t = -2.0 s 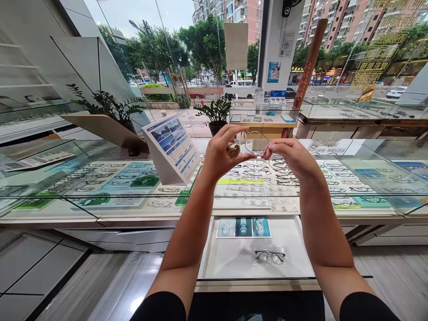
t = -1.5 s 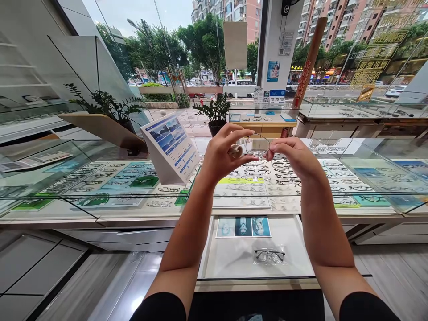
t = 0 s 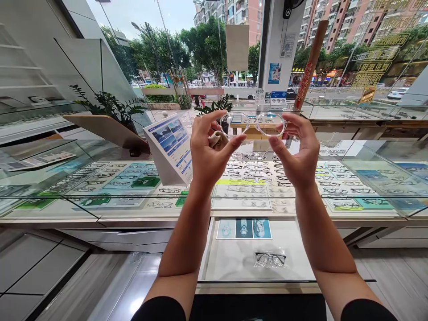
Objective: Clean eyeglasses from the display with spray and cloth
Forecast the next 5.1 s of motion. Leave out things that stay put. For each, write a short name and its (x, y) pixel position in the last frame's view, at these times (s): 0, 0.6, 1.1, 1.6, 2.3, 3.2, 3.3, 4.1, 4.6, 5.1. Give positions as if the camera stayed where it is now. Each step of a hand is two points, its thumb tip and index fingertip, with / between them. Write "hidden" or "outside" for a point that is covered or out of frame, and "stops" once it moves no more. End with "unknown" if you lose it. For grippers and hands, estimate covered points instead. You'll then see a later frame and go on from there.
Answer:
beige cleaning cloth: (217, 139) (215, 138) (218, 140) (221, 141) (222, 142) (220, 142) (220, 142) (220, 142) (221, 142) (224, 145)
left hand: (244, 139)/(228, 113) (243, 141)/(221, 110) (245, 138)/(223, 113) (247, 138)/(222, 119) (242, 136)/(222, 117) (243, 134)/(219, 119) (244, 134)/(220, 119) (244, 135)/(219, 121) (242, 133)/(219, 120) (249, 137)/(224, 120)
right hand: (268, 138)/(278, 113) (270, 136)/(281, 115) (271, 133)/(282, 113) (269, 135)/(277, 120) (268, 137)/(282, 120) (264, 140)/(277, 121) (263, 140)/(277, 120) (263, 137)/(275, 120) (275, 133)/(277, 122) (285, 127)/(283, 126)

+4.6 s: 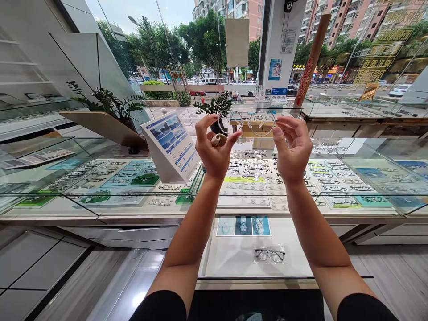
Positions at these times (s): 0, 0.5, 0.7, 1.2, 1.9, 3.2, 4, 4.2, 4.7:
clear-framed eyeglasses: (249, 122) (254, 126) (254, 126) (255, 127) (257, 152) (218, 162) (220, 158) (220, 156) hidden
beige cleaning cloth: (219, 139) (223, 142) (223, 142) (223, 142) (232, 167) (188, 165) (194, 165) (196, 166) (193, 137)
left hand: (241, 131)/(218, 117) (248, 135)/(222, 117) (250, 137)/(224, 117) (252, 138)/(227, 123) (247, 152)/(249, 135) (206, 120)/(192, 139) (211, 122)/(196, 139) (214, 123)/(199, 137) (217, 126)/(201, 143)
right hand: (274, 130)/(277, 119) (285, 125)/(283, 123) (285, 124)/(284, 122) (286, 124)/(284, 122) (266, 147)/(260, 141) (223, 175)/(224, 178) (225, 169)/(227, 174) (223, 168)/(226, 173) (222, 164)/(224, 170)

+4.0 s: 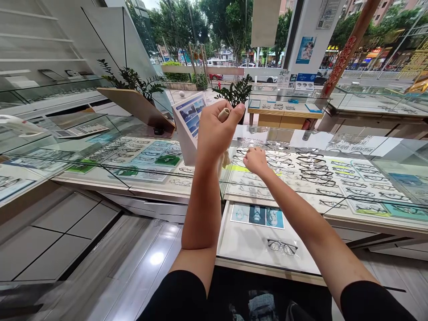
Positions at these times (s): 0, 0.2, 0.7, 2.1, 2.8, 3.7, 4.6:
thin dark-framed eyeglasses: hidden hidden (242, 150) (281, 122) (288, 129) (294, 136) (291, 129)
beige cleaning cloth: (225, 150) (231, 150) (240, 112) hidden hidden (277, 164) (322, 163)
left hand: (250, 103)/(229, 121) (253, 105)/(233, 120) (257, 107)/(235, 126) (285, 119)/(277, 129) (289, 126)/(280, 135) (257, 110)/(250, 122) (286, 121)/(285, 125)
right hand: (245, 157)/(246, 162) (243, 156)/(245, 162) (243, 152)/(244, 158) (296, 129)/(282, 120) (290, 130)/(289, 131) (295, 138)/(301, 142) (294, 131)/(295, 134)

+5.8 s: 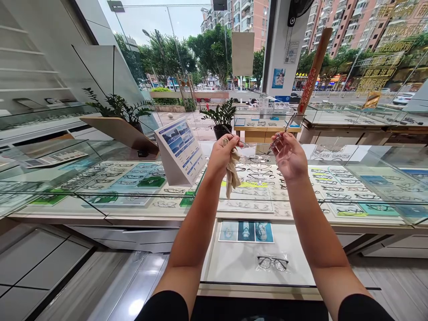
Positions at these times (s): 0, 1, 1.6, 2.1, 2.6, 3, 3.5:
thin dark-framed eyeglasses: (281, 138) (284, 137) (292, 124) (289, 126) (285, 130) (269, 144) (251, 152)
beige cleaning cloth: (232, 171) (248, 183) (247, 190) stops
small white spray bottle: (210, 168) (210, 168) (210, 168) (206, 166) (211, 159) (221, 145) (240, 146)
left hand: (242, 135)/(236, 142) (253, 178)/(258, 178) (250, 167)/(251, 163) (213, 163)/(204, 157) unknown
right hand: (284, 133)/(284, 135) (290, 130)/(290, 131) (293, 128)/(293, 129) (292, 129)/(294, 130) (289, 131)/(292, 132) (263, 143)/(268, 145) (243, 155)/(248, 158)

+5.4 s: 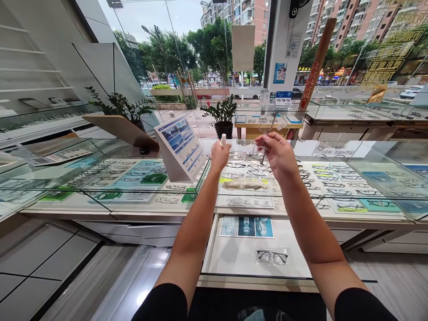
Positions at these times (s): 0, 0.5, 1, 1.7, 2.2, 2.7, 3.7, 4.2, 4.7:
beige cleaning cloth: (242, 185) (242, 185) (242, 185) (253, 183) (256, 185) (247, 167) (263, 168) stops
small white spray bottle: (223, 143) (209, 161) (210, 161) stops
left hand: (227, 144)/(226, 147) (216, 164)/(212, 158) (217, 163)/(206, 152) (259, 184)/(256, 181) (258, 187)/(257, 184) (254, 143)/(253, 150) (257, 136)/(253, 151) (261, 142)/(262, 151) (265, 148)/(264, 148)
right hand: (261, 136)/(266, 140) (262, 136)/(266, 140) (262, 134)/(265, 140) (264, 133)/(268, 138) (268, 132)/(272, 137) (270, 132)/(275, 136) (265, 132)/(269, 138) stops

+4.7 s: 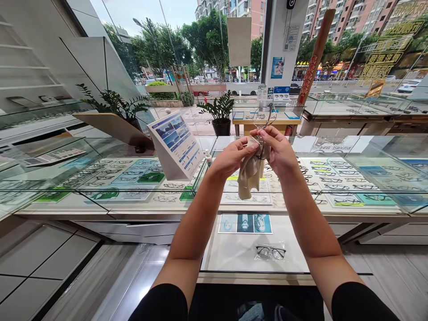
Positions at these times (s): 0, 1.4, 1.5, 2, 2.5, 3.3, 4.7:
left hand: (261, 145)/(261, 144) (265, 149)/(263, 152) (265, 149)/(264, 153) (264, 145)/(265, 150) (268, 146)/(268, 141) (258, 131)/(261, 133) (261, 134)/(265, 134)

